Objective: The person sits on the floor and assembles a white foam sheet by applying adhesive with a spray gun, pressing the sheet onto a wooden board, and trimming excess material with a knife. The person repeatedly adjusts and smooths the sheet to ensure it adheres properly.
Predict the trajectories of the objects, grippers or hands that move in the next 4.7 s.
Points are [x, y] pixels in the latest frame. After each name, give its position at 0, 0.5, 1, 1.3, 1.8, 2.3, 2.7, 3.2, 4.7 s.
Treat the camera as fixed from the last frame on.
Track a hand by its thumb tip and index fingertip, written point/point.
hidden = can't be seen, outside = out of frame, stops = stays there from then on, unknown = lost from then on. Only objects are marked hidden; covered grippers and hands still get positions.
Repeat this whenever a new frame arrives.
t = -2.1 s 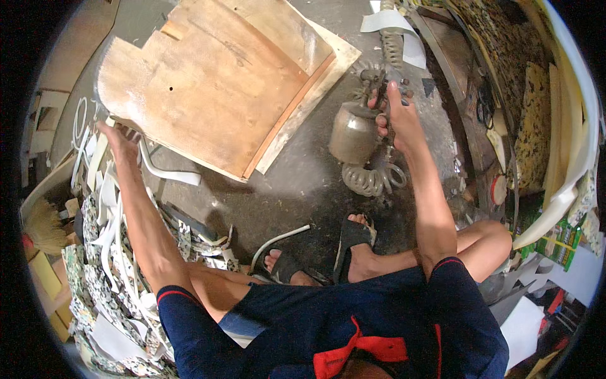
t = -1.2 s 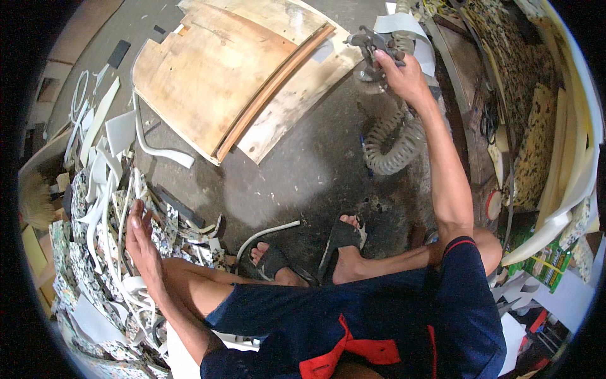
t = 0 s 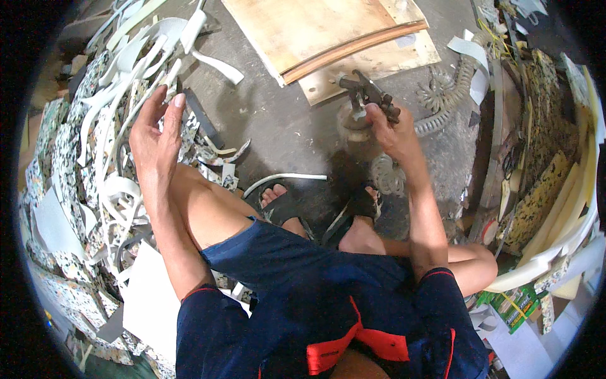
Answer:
metal spray gun with coiled hose: [360, 106] [353, 103] [343, 129] [347, 122] [419, 79] [442, 70] [431, 67] [402, 74] [455, 226]
large white foam sheet: [156, 308] [156, 308] [156, 308] [156, 308] [156, 308] [156, 308] [156, 308] [156, 308] [188, 319]
left hand: [178, 96]/[162, 88] [170, 103]/[155, 96] [174, 97]/[159, 91] [174, 97]/[158, 92] [171, 100]/[161, 91] [180, 97]/[167, 88] [189, 94]/[173, 85] [207, 85]/[187, 74] [118, 270]/[113, 261]
right hand: [366, 106]/[368, 112] [361, 100]/[364, 114] [348, 129]/[351, 131] [349, 119]/[354, 121] [424, 75]/[424, 84] [447, 50]/[449, 59] [440, 43]/[438, 56] [416, 46]/[412, 63] [457, 198]/[465, 201]

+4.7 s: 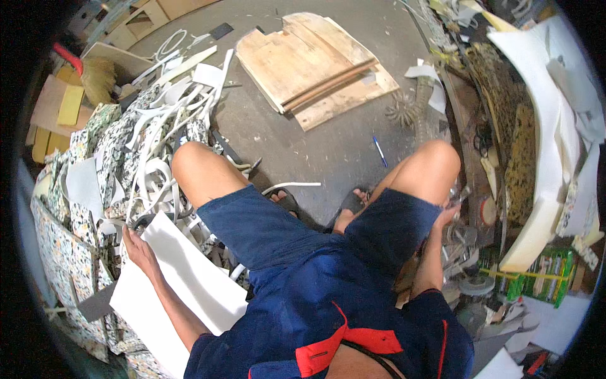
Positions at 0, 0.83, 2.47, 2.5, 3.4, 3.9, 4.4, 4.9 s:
large white foam sheet: [180, 289] [200, 299] [253, 144] [264, 138] [173, 80] [293, 36] [351, 43] [358, 15]
left hand: [132, 228]/[129, 226] [156, 332]/[151, 342] [176, 204]/[187, 195] [183, 198]/[191, 190] [128, 140]/[116, 144] [236, 124]/[221, 113] [297, 59]/[285, 53] [272, 26]/[268, 28]
right hand: [449, 196]/[459, 200] [464, 143]/[470, 141] [469, 44]/[470, 39] [471, 49]/[471, 44] [341, 13]/[339, 13] [423, 31]/[432, 28] [432, 56]/[429, 53] [425, 33]/[420, 33]

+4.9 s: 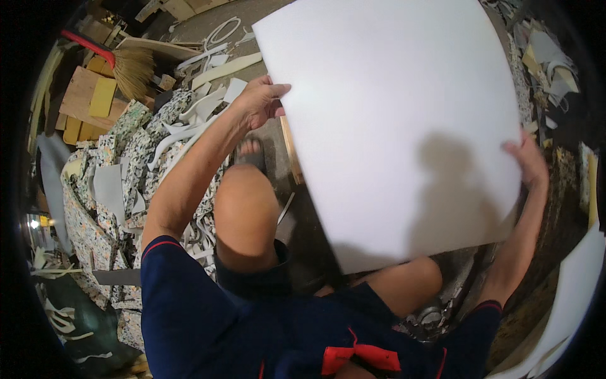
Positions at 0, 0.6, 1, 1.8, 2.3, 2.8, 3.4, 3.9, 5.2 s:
large white foam sheet: [398, 133] [351, 112] [346, 95] [345, 91] [343, 92] [342, 93] [345, 99] [342, 97] [335, 85]
left hand: [292, 86]/[290, 82] [288, 101]/[293, 90] [280, 102]/[286, 99] [279, 98]/[282, 98] [278, 100]/[282, 97] [279, 97]/[280, 98] [283, 96]/[280, 98] [279, 94]/[276, 97] [276, 58]/[274, 61]
right hand: [504, 142]/[499, 133] [476, 123]/[475, 119] [463, 107]/[464, 106] [437, 100]/[442, 102] [436, 99]/[440, 101] [433, 98]/[438, 101] [444, 99]/[449, 102] [443, 92]/[446, 96] [435, 99]/[441, 103]

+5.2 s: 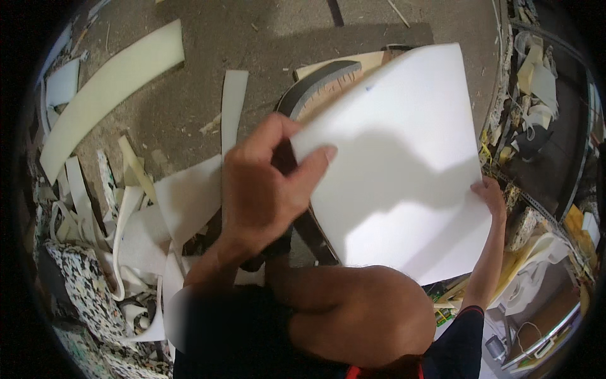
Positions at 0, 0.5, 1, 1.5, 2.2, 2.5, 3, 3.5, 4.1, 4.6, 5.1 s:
large white foam sheet: [398, 166] [387, 160] [381, 158] [373, 167] [370, 151] [350, 175] [369, 191] [385, 206] [401, 177] [379, 195] [383, 218]
left hand: [324, 145]/[304, 141] [284, 123]/[275, 126] [277, 115]/[267, 121] [286, 105]/[274, 101] [274, 107]/[257, 101] [256, 99]/[238, 87] [272, 112]/[254, 108] [281, 109]/[267, 98] [377, 248]/[387, 237] [354, 247]/[363, 240] [396, 164]/[410, 122]
right hand: [474, 185]/[473, 181] [473, 186]/[472, 180] [471, 184]/[472, 181] [459, 192]/[474, 181] [387, 259]/[378, 264] [396, 256]/[378, 258] [384, 276]/[381, 267] [436, 301]/[438, 290] [464, 310]/[470, 293] [376, 282]/[400, 260] [368, 268]/[373, 248]

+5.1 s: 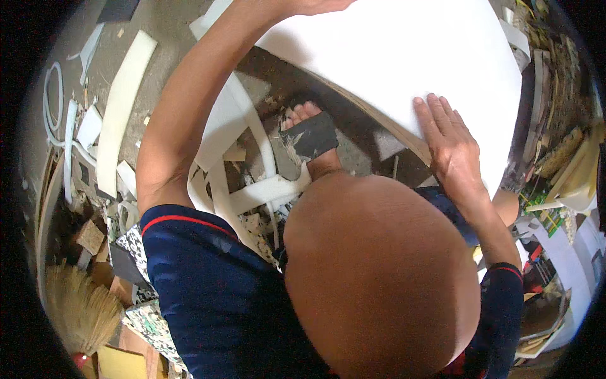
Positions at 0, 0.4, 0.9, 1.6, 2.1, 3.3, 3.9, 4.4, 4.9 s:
large white foam sheet: [407, 52] [400, 58] [398, 64] [395, 75] [392, 93] [395, 91] [396, 92] [396, 93] [400, 96]
left hand: outside [348, 17]/outside [347, 45]/[364, 9] [359, 64]/[380, 32] [408, 77]/[425, 50] [421, 105]/[441, 83] [431, 115]/[450, 96] [430, 121]/[449, 104] [432, 94]/[446, 75]
right hand: [434, 134]/[422, 98] [426, 134]/[407, 101] [412, 132]/[401, 101] [419, 138]/[409, 107] [438, 164]/[428, 132] [428, 159]/[424, 131] [452, 179]/[450, 155] [462, 183]/[454, 159] [499, 185]/[483, 164]

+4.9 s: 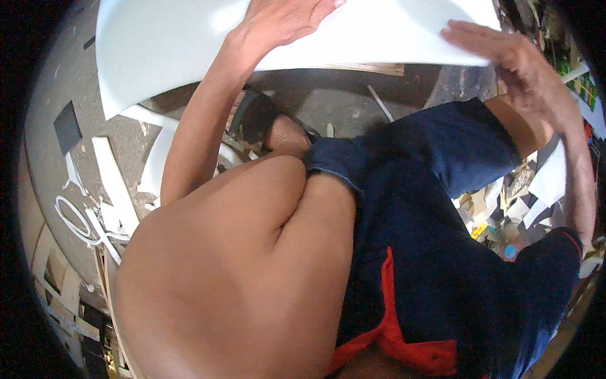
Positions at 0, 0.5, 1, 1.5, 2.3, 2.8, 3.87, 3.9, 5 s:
large white foam sheet: [289, 28] [290, 33] [300, 27] [287, 24] [279, 13] outside outside outside outside
left hand: outside [339, 20]/outside [336, 26]/outside [378, 36]/outside [375, 41]/[388, 8] [362, 53]/[356, 10] unknown
right hand: [496, 55]/[449, 35] [493, 84]/[449, 55] [455, 76]/[421, 56] [442, 74]/[411, 54] [429, 86]/[406, 60] outside unknown

